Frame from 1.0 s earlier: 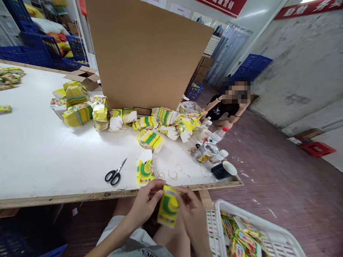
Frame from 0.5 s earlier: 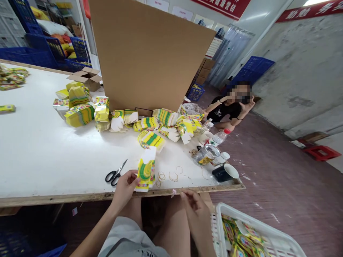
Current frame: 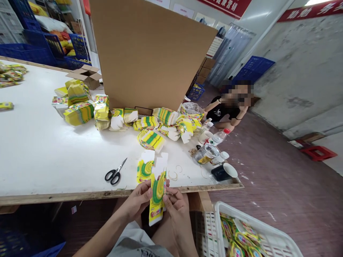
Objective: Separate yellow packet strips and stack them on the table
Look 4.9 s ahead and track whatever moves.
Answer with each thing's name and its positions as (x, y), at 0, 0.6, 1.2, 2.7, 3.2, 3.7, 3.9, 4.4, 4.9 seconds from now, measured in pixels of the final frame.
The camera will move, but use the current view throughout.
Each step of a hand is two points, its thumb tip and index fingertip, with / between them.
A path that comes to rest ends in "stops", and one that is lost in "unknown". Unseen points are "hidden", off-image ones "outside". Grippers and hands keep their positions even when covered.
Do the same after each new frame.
yellow and green packet box: (158, 191) (160, 197) (163, 209) (186, 212) hidden hidden hidden hidden hidden
yellow and green packet box: (145, 168) (145, 168) (145, 168) (145, 168) (150, 172) (162, 197) (160, 195) (164, 202) (165, 213)
left hand: (153, 189)/(164, 182) (157, 191)/(154, 174) (161, 201)/(163, 181) (164, 189)/(167, 183) (147, 183)/(147, 182) (158, 194)/(166, 186) (159, 188)/(162, 185) (160, 198)/(160, 182) (160, 206)/(160, 183)
right hand: (164, 195)/(165, 189) (165, 193)/(171, 179) (179, 187)/(179, 180) (198, 200)/(197, 204) (179, 190)/(179, 187) (167, 196)/(166, 191) (163, 197)/(162, 194) (171, 193)/(171, 183) (174, 192)/(170, 192)

